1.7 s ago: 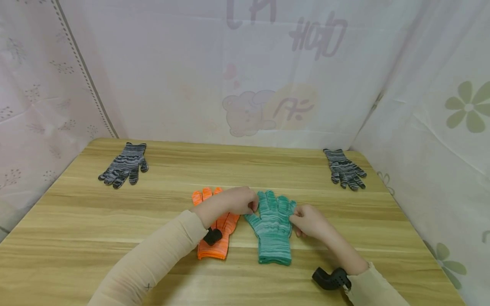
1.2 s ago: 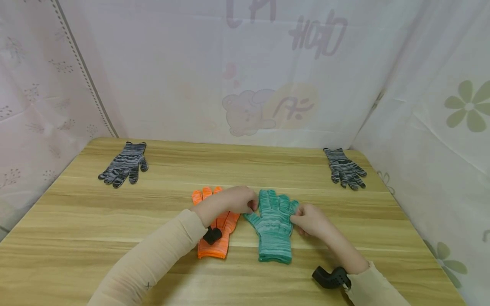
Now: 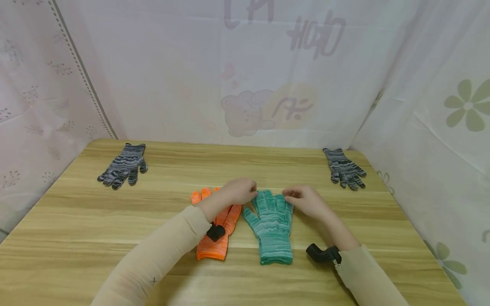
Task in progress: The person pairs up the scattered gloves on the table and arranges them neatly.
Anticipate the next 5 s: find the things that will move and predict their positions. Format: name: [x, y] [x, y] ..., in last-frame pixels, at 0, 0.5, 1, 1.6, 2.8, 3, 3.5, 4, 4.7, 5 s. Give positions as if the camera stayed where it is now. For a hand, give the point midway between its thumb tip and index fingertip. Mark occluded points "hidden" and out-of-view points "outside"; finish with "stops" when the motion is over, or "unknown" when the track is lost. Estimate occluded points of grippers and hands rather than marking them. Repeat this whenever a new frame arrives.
left hand: [265, 195] [267, 194] [265, 198] [263, 199] [270, 202] [272, 210] [270, 212] [271, 212] [264, 194] [244, 180]
right hand: [292, 195] [289, 196] [286, 195] [287, 196] [290, 196] [288, 201] [288, 204] [288, 203] [280, 191] [271, 182]

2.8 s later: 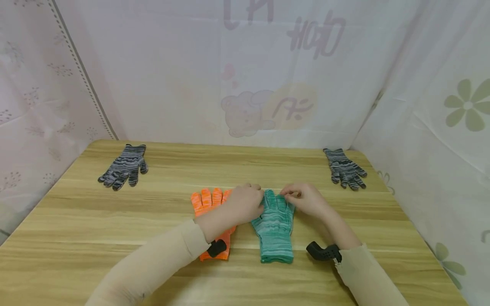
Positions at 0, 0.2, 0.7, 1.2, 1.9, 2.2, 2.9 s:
left hand: [270, 203] [272, 210] [271, 213] [271, 213] [264, 194] [245, 181] [191, 159]
right hand: [290, 196] [289, 202] [289, 204] [289, 204] [280, 191] [272, 182] [241, 167]

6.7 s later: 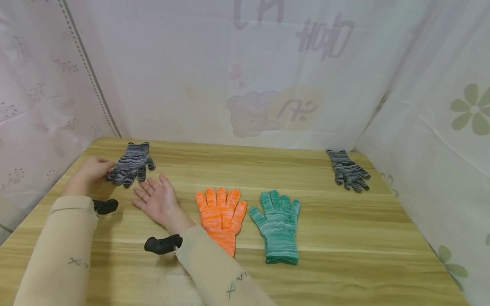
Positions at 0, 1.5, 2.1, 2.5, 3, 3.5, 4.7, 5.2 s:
grey and black striped glove: [133, 163] [137, 162] [139, 161] [139, 161] [137, 165] [139, 167] [149, 168] [152, 169]
left hand: [122, 164] [133, 162] [138, 156] [138, 154] [132, 157] [133, 160] [146, 163] [150, 158]
right hand: [162, 176] [160, 175] [160, 175] [165, 174] [171, 165] [171, 163] [171, 160] [176, 159]

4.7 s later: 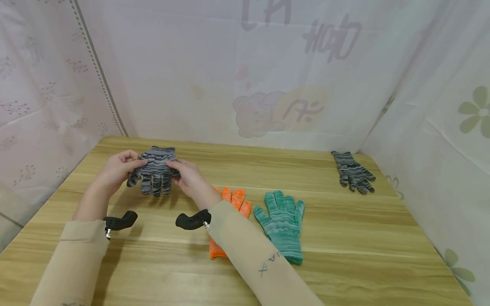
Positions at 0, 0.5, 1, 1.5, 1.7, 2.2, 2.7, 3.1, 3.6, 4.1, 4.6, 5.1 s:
grey and black striped glove: [156, 167] [159, 167] [165, 169] [164, 168] [163, 168] [164, 168] [161, 173] [163, 190] [162, 204] [165, 210] stops
left hand: [153, 162] [157, 157] [161, 163] [162, 160] [162, 162] [163, 168] [161, 174] [161, 188] [154, 203] [160, 210] [163, 212] [173, 209]
right hand: [177, 159] [182, 158] [182, 163] [184, 164] [184, 167] [183, 175] [183, 185] [190, 193] [192, 201] [195, 207] [197, 210] [197, 215]

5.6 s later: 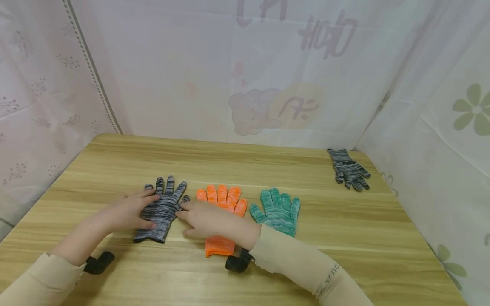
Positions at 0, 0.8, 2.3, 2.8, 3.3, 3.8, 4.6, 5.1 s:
left hand: [169, 211] [169, 214] [169, 215] [169, 215] [169, 214] [175, 202] [195, 180] [213, 174]

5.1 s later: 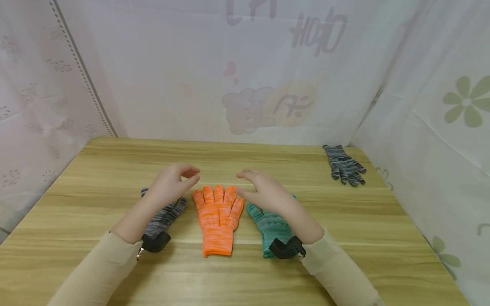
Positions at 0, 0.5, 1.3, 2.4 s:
left hand: [209, 174] [226, 170] [259, 164] [304, 162]
right hand: [244, 182] [265, 178] [306, 165] [359, 151]

